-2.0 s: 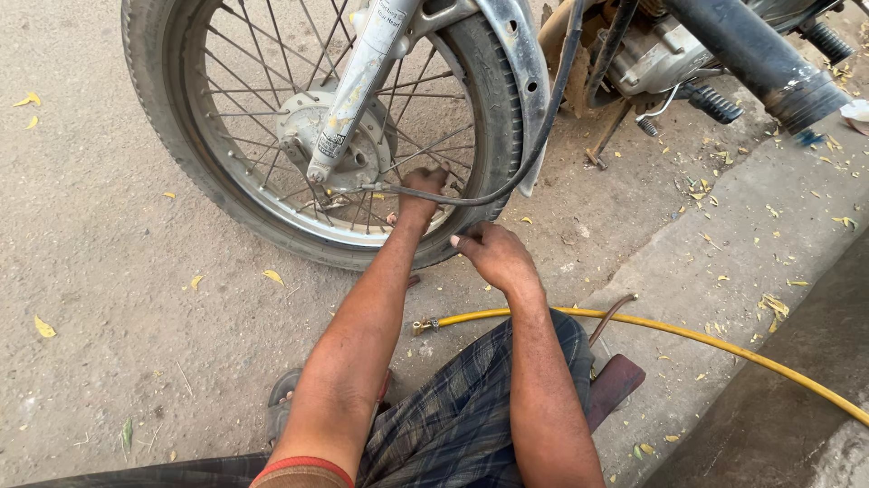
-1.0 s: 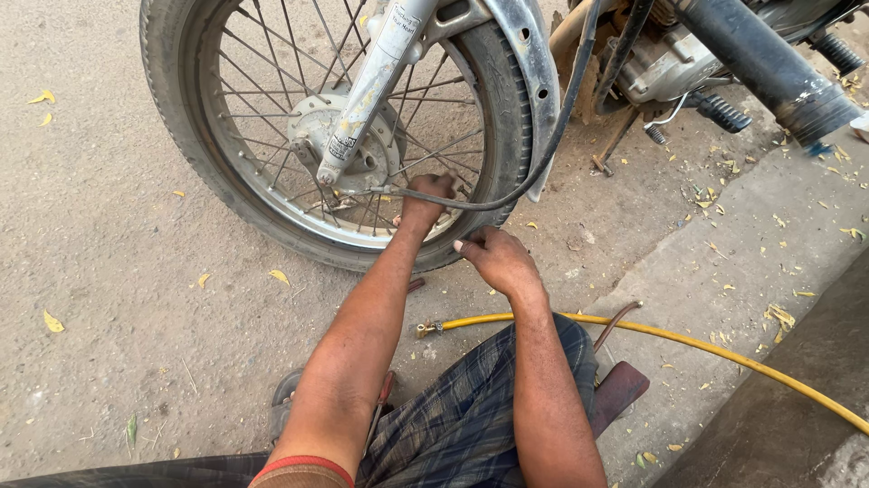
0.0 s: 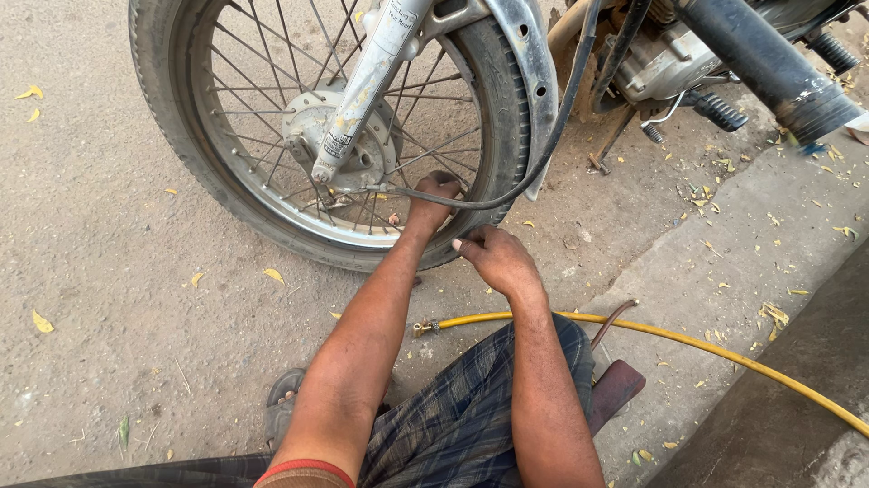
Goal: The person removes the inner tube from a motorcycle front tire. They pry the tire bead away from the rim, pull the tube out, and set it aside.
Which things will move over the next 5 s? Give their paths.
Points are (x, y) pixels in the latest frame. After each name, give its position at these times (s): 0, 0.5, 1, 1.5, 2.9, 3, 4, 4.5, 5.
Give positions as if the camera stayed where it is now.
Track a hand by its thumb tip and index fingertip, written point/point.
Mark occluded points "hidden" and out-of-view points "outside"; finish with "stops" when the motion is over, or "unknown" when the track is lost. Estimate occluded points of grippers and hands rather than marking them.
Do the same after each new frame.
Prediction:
motorcycle front wheel with black tire: (333, 122) (333, 122) (333, 122) (333, 122) (380, 185) (396, 178) (380, 148) (402, 151) (378, 160)
left hand: (454, 183)/(454, 183) (458, 188)/(458, 189) (459, 184)/(451, 189) (455, 188)/(456, 186) (418, 247)/(430, 259) (420, 240)/(432, 252) (407, 240)/(415, 249) (362, 238)/(362, 252) (415, 248)/(423, 259)
right hand: (455, 246)/(473, 245) (455, 247)/(472, 246) (455, 249)/(471, 247) (454, 249)/(471, 247) (430, 230)/(440, 217) (424, 234)/(436, 219) (446, 235)/(440, 221) (404, 259)/(409, 239) (442, 251)/(441, 244)

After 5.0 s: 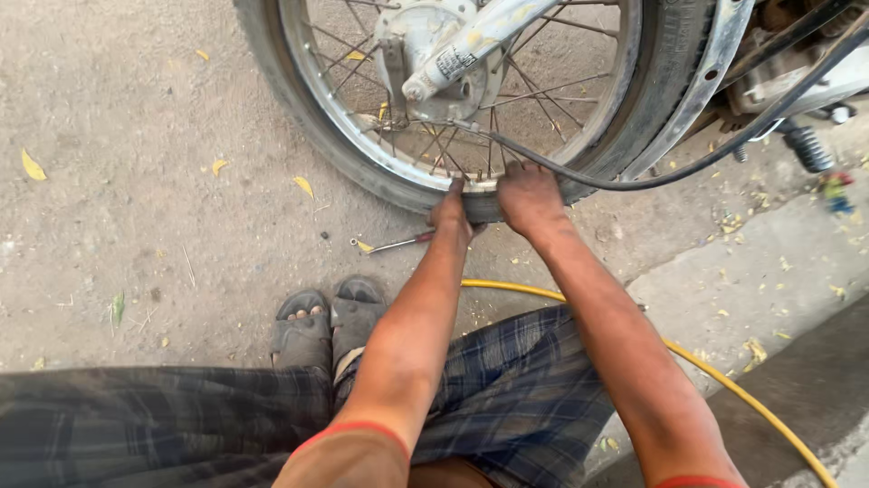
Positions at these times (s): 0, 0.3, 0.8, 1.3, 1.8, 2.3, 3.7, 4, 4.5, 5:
motorcycle front wheel with black tire: (462, 75) (472, 72) (492, 67) (489, 79) (462, 46) (447, 59) (450, 69) (449, 64) (454, 70) (461, 58)
left hand: (460, 186)/(458, 199) (464, 197)/(468, 197) (473, 192)/(479, 199) (470, 191)/(479, 195) (465, 195)/(471, 198) (457, 202)/(461, 205) (289, 10)/(271, 9) (259, 21)/(266, 16) (259, 13)/(257, 4) outside
right hand: (505, 201)/(504, 193) (503, 216)/(506, 206) (491, 221)/(491, 163) (493, 208)/(493, 175) (496, 214)/(497, 196) (514, 228)/(516, 208) (621, 197)/(603, 177) (625, 197)/(605, 178) (603, 188)/(584, 171) (637, 177)/(618, 156)

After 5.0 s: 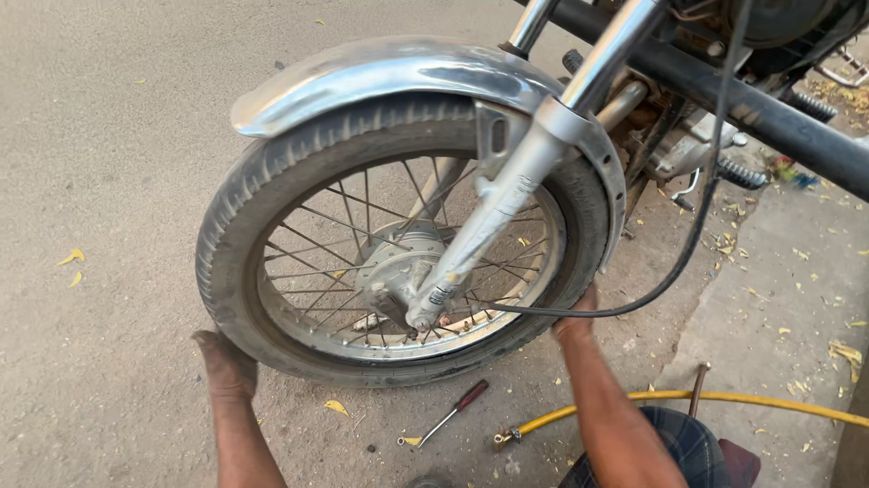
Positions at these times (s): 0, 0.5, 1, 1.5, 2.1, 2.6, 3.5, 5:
motorcycle front wheel with black tire: (403, 251) (384, 259) (423, 266) (426, 274) (425, 276) (418, 263) (395, 244) (380, 243)
black rubber inner tube: hidden hidden hidden hidden hidden hidden (448, 367) (482, 379)
left hand: (198, 334)/(232, 304) (212, 313)/(223, 292) (342, 329)/(292, 335) (461, 403)/(435, 374) (454, 401)/(437, 381) (458, 389)/(454, 372) (447, 358)/(444, 355) (478, 414)/(465, 395)
right hand: (590, 272)/(567, 259) (589, 303)/(564, 293) (503, 362)/(502, 372) (473, 390)/(472, 374) (466, 396)/(475, 376) (470, 387)/(469, 372) (448, 417)/(457, 399) (557, 348)/(542, 346)

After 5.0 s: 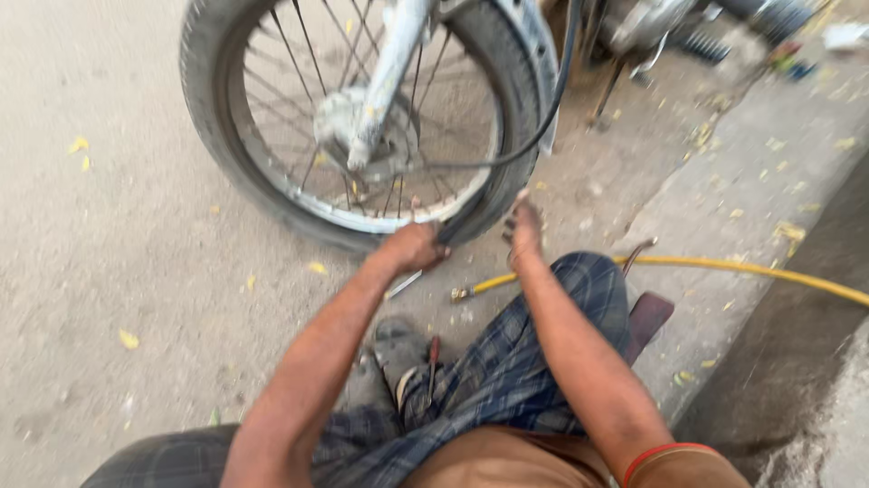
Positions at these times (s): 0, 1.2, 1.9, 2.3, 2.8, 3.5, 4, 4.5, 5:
motorcycle front wheel with black tire: (364, 108) (364, 108) (375, 102) (390, 117) (384, 112) (381, 109) (389, 105) (387, 93) (374, 107)
black rubber inner tube: (455, 228) (470, 184) (478, 204) (478, 204) (478, 204) (478, 204) (478, 204) (505, 94) (494, 95)
left hand: (449, 253)/(440, 242) (461, 237)/(441, 215) (218, 68)/(124, 2) (246, 60)/(192, 39) (260, 39)/outside (246, 94)/(192, 72) (274, 27)/outside (248, 97)/(183, 75) (233, 114)/(168, 104)
right hand: (524, 199)/(514, 203) (525, 181)/(500, 196) (525, 174)/(497, 166) (521, 175)/(501, 172) (516, 190)/(491, 186) (554, 148)/(533, 140) (507, 188)/(492, 187) (567, 118)/(552, 114) (568, 138)/(565, 133)

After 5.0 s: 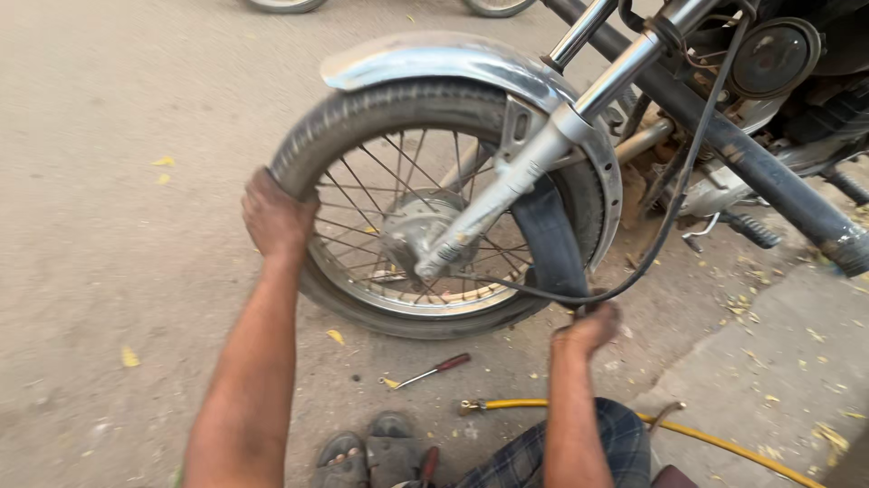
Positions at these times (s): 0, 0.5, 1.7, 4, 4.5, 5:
motorcycle front wheel with black tire: (434, 217) (439, 250) (432, 232) (455, 228) (448, 225) (455, 235)
black rubber inner tube: (554, 247) (530, 269) (487, 226) (525, 228) stops
left hand: (317, 195)/(268, 173) (323, 209)/(281, 169) (330, 216)/(273, 179) (440, 224)/(406, 169) (442, 237)/(401, 168) (405, 208)/(366, 148)
right hand: (609, 298)/(606, 293) (501, 255)/(511, 246) (472, 222)/(476, 218) unknown

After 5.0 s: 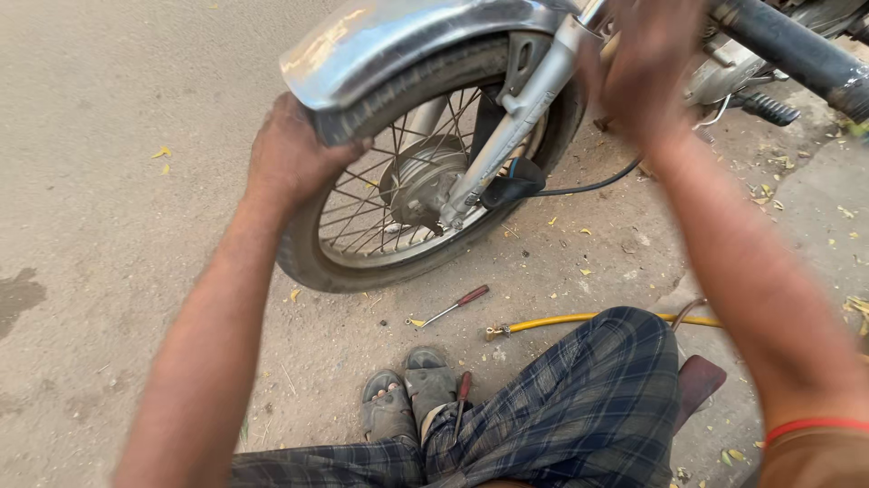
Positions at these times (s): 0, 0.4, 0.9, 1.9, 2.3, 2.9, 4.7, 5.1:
motorcycle front wheel with black tire: (428, 169) (425, 156) (427, 162) (421, 173) (428, 162) (397, 166) (440, 229) (427, 245)
black rubber inner tube: (505, 169) (505, 169) (494, 166) (462, 137) (465, 126) (456, 128) hidden hidden
left hand: (370, 151)/(314, 93) (354, 133)/(288, 83) (356, 133)/(289, 84) (346, 133)/(277, 83) (352, 127)/(282, 77) (463, 152)/(429, 107) (534, 161)/(507, 134) (509, 181)/(493, 167)

